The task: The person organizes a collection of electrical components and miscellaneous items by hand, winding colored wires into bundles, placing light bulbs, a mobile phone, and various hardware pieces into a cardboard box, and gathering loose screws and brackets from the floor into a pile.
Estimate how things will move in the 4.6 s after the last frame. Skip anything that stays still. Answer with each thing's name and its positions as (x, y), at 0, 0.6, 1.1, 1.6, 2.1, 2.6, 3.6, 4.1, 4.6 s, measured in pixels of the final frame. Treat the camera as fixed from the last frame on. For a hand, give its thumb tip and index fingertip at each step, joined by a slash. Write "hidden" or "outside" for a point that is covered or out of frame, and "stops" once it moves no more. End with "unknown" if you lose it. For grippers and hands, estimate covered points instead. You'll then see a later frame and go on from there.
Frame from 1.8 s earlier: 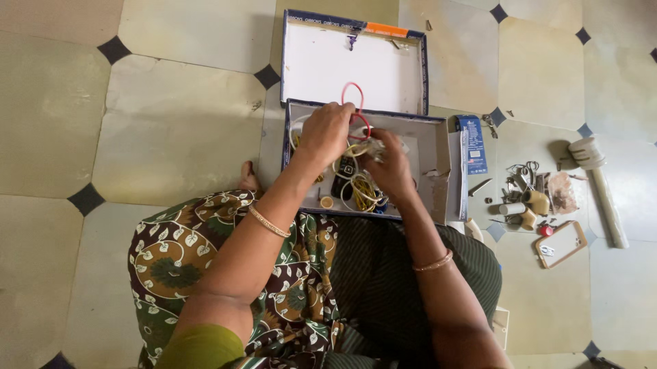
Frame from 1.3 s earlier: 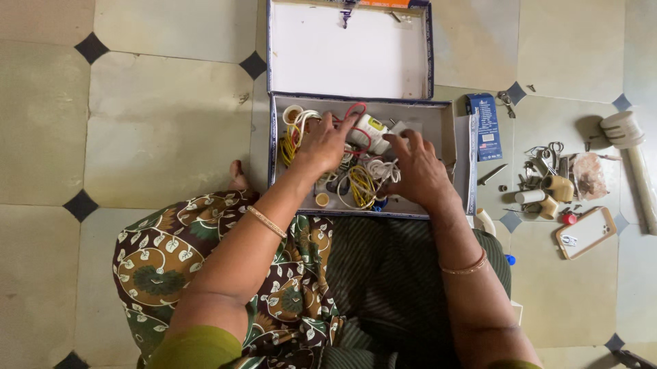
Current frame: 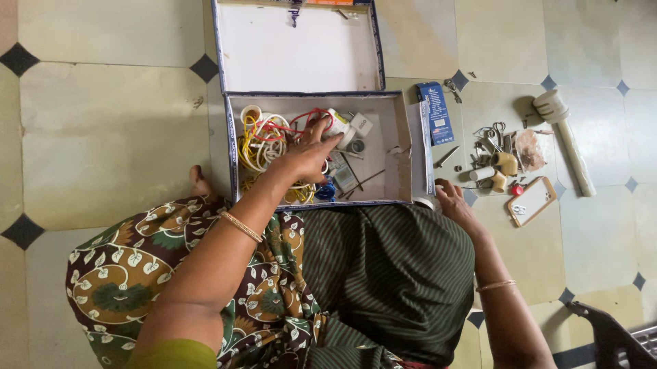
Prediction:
round spool of copper wire: hidden (488, 138) (352, 172) (360, 171) (368, 171) stops
curved pipe bend: (424, 203) (479, 197) (435, 192) (404, 189) (382, 186) stops
short white pipe fitting: (483, 173) (483, 173) (483, 173) (483, 173) (483, 173) (485, 166) (381, 146) stops
white plastic switch box: (477, 289) (477, 289) (477, 289) (477, 289) hidden hidden hidden (478, 284) (523, 183)
left hand: (321, 186)/(341, 134) (326, 184)/(340, 132) (319, 172)/(339, 123) (349, 164)/(349, 161) (343, 186)/(341, 179) (344, 189)/(340, 176) (342, 188)/(337, 168) (344, 184)/(340, 166) (336, 164)/(344, 146)
right hand: (436, 207)/(429, 184) (476, 147)/(490, 122) (353, 189)/(357, 149) (374, 170)/(377, 153) (490, 129)/(517, 113) (468, 173)/(498, 158) (476, 143)/(476, 132) (478, 272)/(485, 269) (536, 204)/(572, 190)

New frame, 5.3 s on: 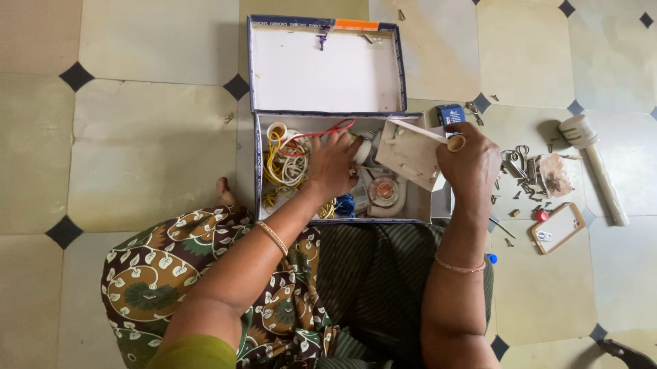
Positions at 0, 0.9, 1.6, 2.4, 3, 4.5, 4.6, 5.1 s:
white bulb with red wire: (355, 147) (353, 199) (354, 184) (334, 140) stops
white plastic switch box: (413, 154) (378, 149) (338, 146) stops
small beige pipe coupling: (456, 144) (407, 150) (380, 133) hidden hidden hidden hidden hidden
pinkish plastic bag: (554, 174) (554, 174) (554, 174) (554, 174) (554, 174) (475, 165) (474, 167) (498, 156)
bunch of screws and metal hardware: (518, 179) (518, 179) (518, 179) (518, 179) (518, 179) (484, 187) (477, 192) (475, 207)
left hand: (355, 181)/(360, 136) (336, 224)/(354, 176) (342, 208)/(352, 164) (322, 152)/(316, 138) (356, 206)/(349, 141) (345, 209)/(348, 151) stops
right hand: (452, 142)/(452, 126) (405, 142)/(403, 131) (362, 137)/(378, 125) (363, 162)/(370, 142) (339, 202)/(329, 188) (467, 178)/(474, 159) (472, 179)/(475, 163) (481, 165)/(493, 143)

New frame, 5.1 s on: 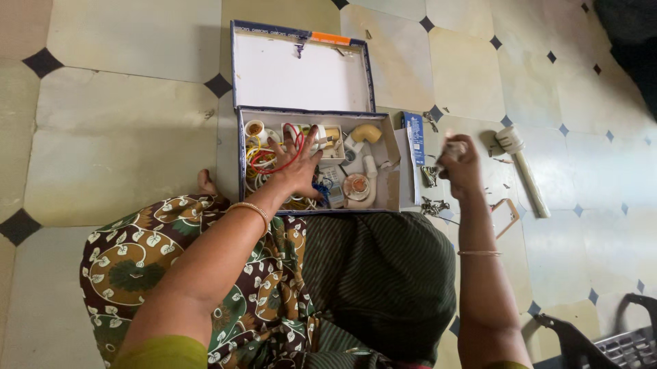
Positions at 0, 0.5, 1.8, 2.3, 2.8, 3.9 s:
pinkish plastic bag: (453, 152) (373, 153) stops
phone in beige case: (502, 218) (502, 218) (357, 155) (346, 154) stops
long white pipe with end fitting: (524, 169) (524, 169) (524, 169) (536, 160) (531, 160) (296, 133)
left hand: (318, 203)/(319, 151) (319, 195)/(323, 148) (336, 170)/(318, 139) (321, 171)/(314, 146) (314, 168)/(308, 143) (311, 173)/(313, 146)
right hand: (439, 160)/(448, 141) (438, 150)/(452, 138) (368, 182)/(372, 170) (506, 143)/(533, 131) (518, 173)/(544, 167) (325, 153)/(313, 129)

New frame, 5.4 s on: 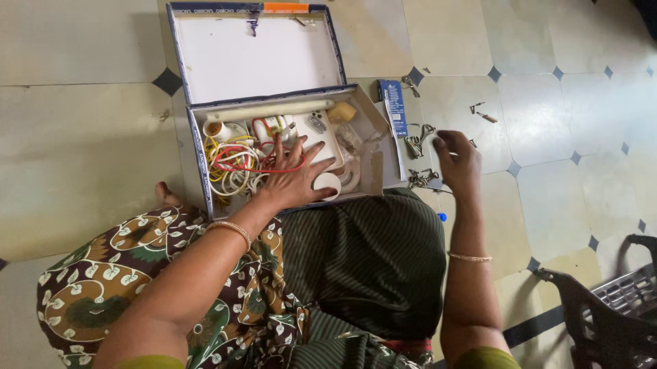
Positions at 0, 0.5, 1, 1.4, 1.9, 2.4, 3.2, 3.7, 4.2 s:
cardboard box with hinged lid: (287, 152) (287, 152) (287, 152) (287, 152) (287, 152) (287, 152) (296, 156) (306, 158) (307, 168)
blue packaging card: (392, 108) (392, 108) (392, 108) (392, 108) (394, 111) (394, 112) (323, 129) stops
bunch of screws and metal hardware: (423, 179) (426, 181) (424, 168) (419, 151) (431, 170) stops
left hand: (335, 194)/(331, 160) (337, 193)/(330, 161) (337, 191)/(331, 161) (335, 192)/(328, 160) (333, 191)/(318, 158) (336, 180)/(316, 159) (388, 163)/(409, 139) (363, 149)/(387, 110) (379, 147)/(377, 111)
right hand: (439, 142)/(442, 135) (410, 192)/(448, 165) (386, 203)/(390, 193) (405, 166)/(410, 157) (409, 94)/(409, 87) (392, 122)/(398, 124) (397, 148)/(398, 147) (393, 147)/(393, 134) (390, 205)/(388, 177)

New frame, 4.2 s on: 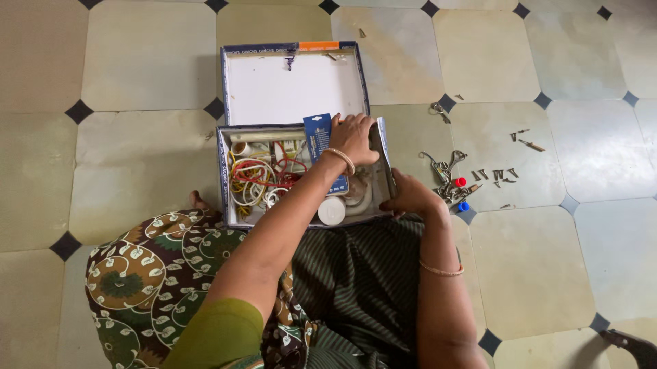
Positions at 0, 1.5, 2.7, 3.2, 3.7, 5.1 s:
cardboard box with hinged lid: (306, 172) (296, 163) (298, 163) (275, 165) stops
left hand: (373, 154)/(372, 121) (364, 152)/(373, 149) (360, 157)/(366, 163) (357, 165)/(356, 160) (353, 168)/(358, 169) (355, 162)/(362, 153)
right hand: (380, 208)/(383, 183) (367, 178)/(377, 170) (370, 191)/(378, 190) (367, 199)/(382, 191) (359, 189)/(374, 186) (360, 188)/(365, 197)

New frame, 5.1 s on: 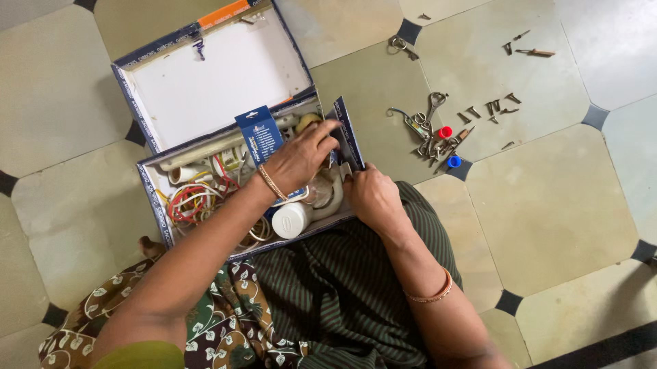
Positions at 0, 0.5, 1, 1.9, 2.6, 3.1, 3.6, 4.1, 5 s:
cardboard box with hinged lid: (249, 176) (246, 177) (245, 182) (251, 172) (244, 173) (253, 167) (252, 170) (253, 156) (254, 153)
left hand: (328, 158)/(335, 144) (326, 137)/(327, 125) (325, 127)/(300, 94) (329, 129)/(310, 94) (318, 117)/(315, 82) (324, 115)/(313, 88) (332, 110)/(324, 112) (338, 98)/(329, 100) (339, 150)/(344, 147)
right hand: (347, 181)/(357, 187) (343, 169)/(352, 173) (341, 162)/(351, 165) (354, 147)/(347, 134) (328, 157)/(331, 149) (338, 139)/(349, 137) (334, 152)/(345, 147) (357, 161)/(364, 159) (346, 157)/(355, 140)

